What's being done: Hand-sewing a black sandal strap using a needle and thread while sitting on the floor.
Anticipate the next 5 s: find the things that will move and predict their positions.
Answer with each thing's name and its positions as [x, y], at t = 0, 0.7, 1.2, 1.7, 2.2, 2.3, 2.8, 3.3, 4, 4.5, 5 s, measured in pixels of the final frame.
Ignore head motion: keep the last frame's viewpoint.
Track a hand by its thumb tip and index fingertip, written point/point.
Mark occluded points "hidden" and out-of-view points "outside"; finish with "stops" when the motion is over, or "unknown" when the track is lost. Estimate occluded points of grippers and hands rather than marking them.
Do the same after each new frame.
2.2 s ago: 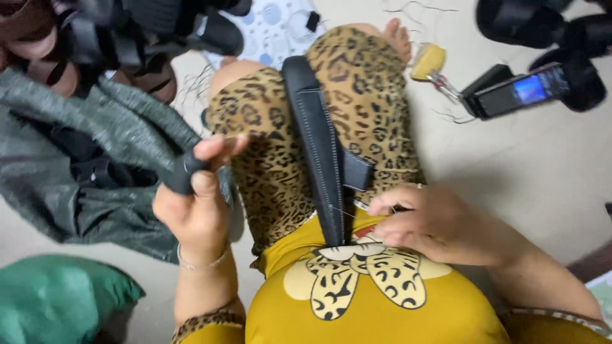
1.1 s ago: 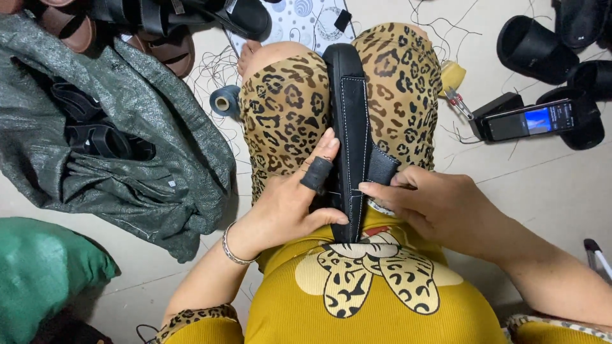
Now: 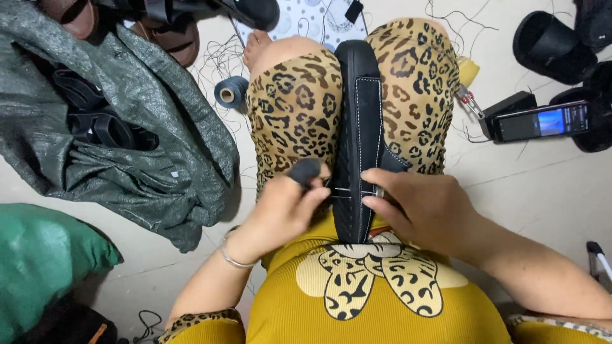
sewing awl with wooden handle: [379, 191] [502, 220] [443, 200] [429, 210] [437, 208] [435, 207] [398, 210] outside hidden hidden [411, 183]
thin sewing thread: [342, 191] [359, 191] [384, 190] [386, 202] [389, 203] [389, 203] [360, 217] [381, 188] [364, 186] [354, 185] [362, 184]
left hand: [327, 191]/[328, 178] [277, 169]/[270, 153] [366, 209]/[352, 223] [388, 247]/[354, 244] [390, 269]/[372, 261] [381, 274]/[362, 271] [364, 269]/[348, 265] [320, 225]/[279, 233] [174, 59]/[210, 76] [288, 161]/[270, 136] [359, 216]/[345, 135]
right hand: [373, 201]/[368, 177] [481, 238]/[463, 248] [402, 212]/[401, 181] [391, 214]/[396, 217] [401, 220]/[394, 220] [397, 218]/[394, 216] [365, 208]/[345, 200] outside [443, 221]/[425, 240] [454, 173]/[435, 161] [415, 197]/[379, 180]

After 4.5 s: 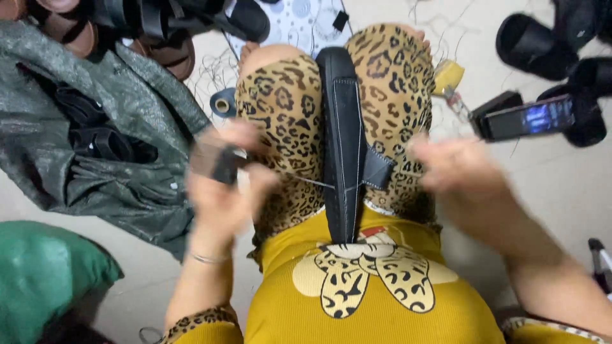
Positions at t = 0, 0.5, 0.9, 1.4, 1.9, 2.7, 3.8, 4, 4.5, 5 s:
black sandal with white stitching: [344, 145] [346, 146] [347, 143] [346, 146] [350, 140] [348, 146] [342, 141] [344, 142] [331, 138] [330, 146]
sewing awl with wooden handle: hidden [394, 184] [395, 185] [366, 183] [392, 186] [432, 207] [453, 173] [405, 192] [411, 185] [426, 185]
thin sewing thread: [337, 186] [346, 186] [346, 186] [333, 186] [364, 183] [366, 191] [378, 184] [360, 186] stops
left hand: [272, 165]/[254, 141] [345, 217]/[327, 139] [350, 210]/[333, 140] [339, 209]/[322, 162] [332, 194]/[336, 178] [343, 216]/[334, 215] [372, 231]/[347, 238] [382, 239]/[354, 242] [356, 220]/[346, 225] [307, 209]/[310, 173]
right hand: [432, 171]/[413, 161] [400, 198]/[363, 182] [410, 212]/[367, 182] [356, 190]/[352, 166] [398, 192]/[389, 180] [396, 217]/[397, 224] [422, 173]/[409, 169] [379, 191]/[381, 184] [376, 185]/[377, 196] [369, 166]/[357, 163]

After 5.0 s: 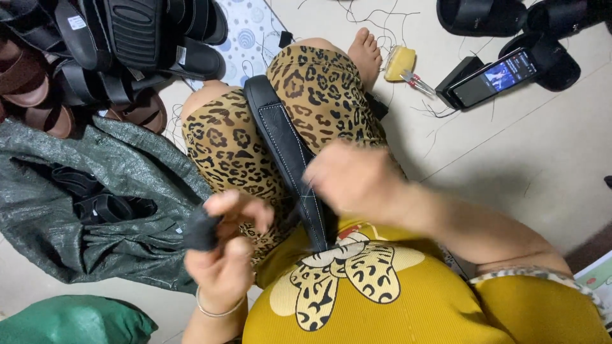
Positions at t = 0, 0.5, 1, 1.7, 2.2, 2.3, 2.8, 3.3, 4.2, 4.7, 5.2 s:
black sandal with white stitching: [289, 161] [289, 161] [289, 161] [289, 161] [282, 164] [281, 163] [285, 159] [304, 173] [302, 175] [301, 173] [299, 171]
sewing awl with wooden handle: [369, 180] [385, 175] [368, 204] [392, 156] [398, 178] [400, 179] [413, 217] [343, 221] [349, 210] [353, 203] [352, 199]
thin sewing thread: [302, 198] [318, 193] [312, 193] [305, 194] [307, 203] stops
left hand: [241, 235]/[235, 201] [262, 239]/[286, 228] [108, 157]/[132, 152] [303, 226]/[255, 176] [321, 224]/[311, 206] [310, 217]/[300, 192] [318, 229]/[272, 179] [331, 254]/[272, 191] [296, 242]/[268, 173] [309, 239]/[273, 161] [312, 230]/[271, 155]
right hand: [315, 175]/[306, 174] [355, 179]/[343, 151] [347, 222]/[336, 236] [377, 154]/[375, 133] [380, 178]/[377, 155] [384, 181]/[380, 158] [387, 210]/[373, 189] [323, 227]/[308, 210] [372, 214]/[344, 202] [351, 213]/[325, 204] [360, 218]/[326, 196]

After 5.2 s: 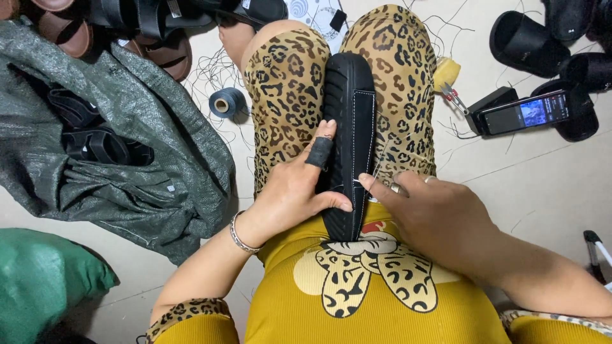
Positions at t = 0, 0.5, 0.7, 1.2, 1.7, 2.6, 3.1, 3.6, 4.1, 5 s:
black sandal with white stitching: [348, 148] [344, 142] [345, 138] [347, 135] [345, 134] [346, 139] [340, 139] [339, 145] stops
sewing awl with wooden handle: [396, 188] [349, 172] [350, 172] [353, 171] [354, 168] [441, 181] [406, 168] [399, 176] [403, 194] [375, 187]
thin sewing thread: [358, 182] [358, 182] [358, 182] [338, 166] [344, 158] [359, 172] [360, 168] [388, 185] [354, 177] [337, 190]
left hand: [353, 209]/[330, 123] [348, 198]/[321, 115] [345, 198]/[324, 116] [321, 181]/[316, 162] [302, 188]/[305, 187] [321, 168]/[314, 150] [354, 200]/[348, 207] [363, 320]/[331, 305] [64, 203]/[71, 210] [298, 237]/[284, 244]
right hand: [397, 209]/[370, 180] [352, 175]/[367, 184] [352, 177]/[367, 177] [353, 173]/[358, 171] [354, 173]/[355, 165] [423, 190]/[403, 157] [375, 168]/[381, 180] [376, 186]/[374, 194] [377, 165]/[365, 168] [344, 190]/[328, 184]

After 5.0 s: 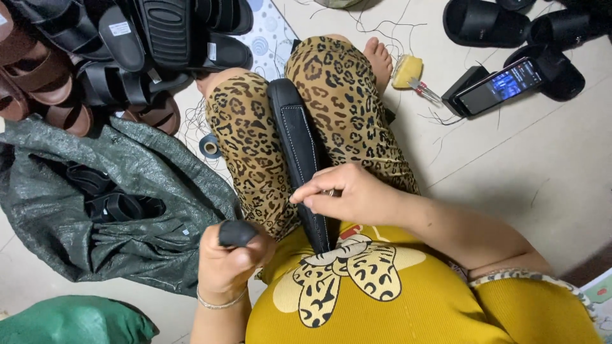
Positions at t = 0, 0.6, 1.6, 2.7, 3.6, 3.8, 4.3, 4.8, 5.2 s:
black sandal with white stitching: [302, 162] [302, 162] [302, 162] [303, 152] [305, 149] [301, 155] stops
sewing awl with wooden handle: [333, 192] [406, 125] hidden [361, 170] [332, 173] [414, 146] [364, 154] [290, 185] [245, 204]
thin sewing thread: [290, 203] [319, 184] [300, 176] [307, 175] [303, 179] [310, 174] [297, 175] [315, 176] [316, 179]
left hand: [257, 252]/[251, 260] [276, 204]/[282, 187] [164, 93]/[192, 96] [315, 202]/[278, 132] [301, 195]/[294, 175] [256, 194]/[243, 156] [211, 189]/[211, 164] [268, 186]/[267, 166] [271, 190]/[268, 173]
right hand: [305, 201]/[290, 199] [395, 110]/[390, 119] [357, 163]/[362, 192] [366, 209]/[328, 173] [338, 179]/[323, 159] [404, 161]/[378, 135] [346, 163]/[352, 175] [356, 187]/[355, 190] [342, 182]/[330, 179]

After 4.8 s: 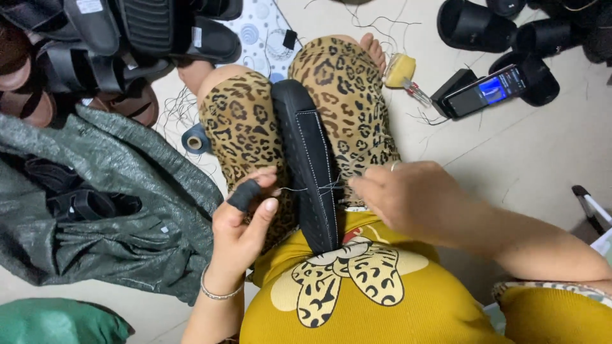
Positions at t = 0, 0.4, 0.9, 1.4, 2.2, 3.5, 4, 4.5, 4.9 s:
sewing awl with wooden handle: [296, 197] [244, 214] [496, 104] [467, 112] [421, 125] [333, 177] [435, 161] [387, 178] hidden
thin sewing thread: [321, 187] [320, 189] [321, 189] [312, 190] [312, 188] [295, 187] [322, 182] [314, 186] [314, 184]
left hand: [273, 198]/[271, 177] [272, 200]/[269, 181] [147, 179]/[138, 171] [291, 215]/[280, 193] [185, 213]/[184, 215] [298, 198]/[286, 171] [290, 189]/[286, 175] [265, 184]/[262, 166] [278, 195]/[274, 177]
right hand: [363, 199]/[360, 201] [347, 192]/[333, 188] [478, 88]/[468, 92] [348, 202]/[335, 188] [401, 110]/[401, 85] [325, 187]/[314, 157] [405, 176]/[394, 150] [368, 208]/[359, 195] [359, 204]/[354, 208]

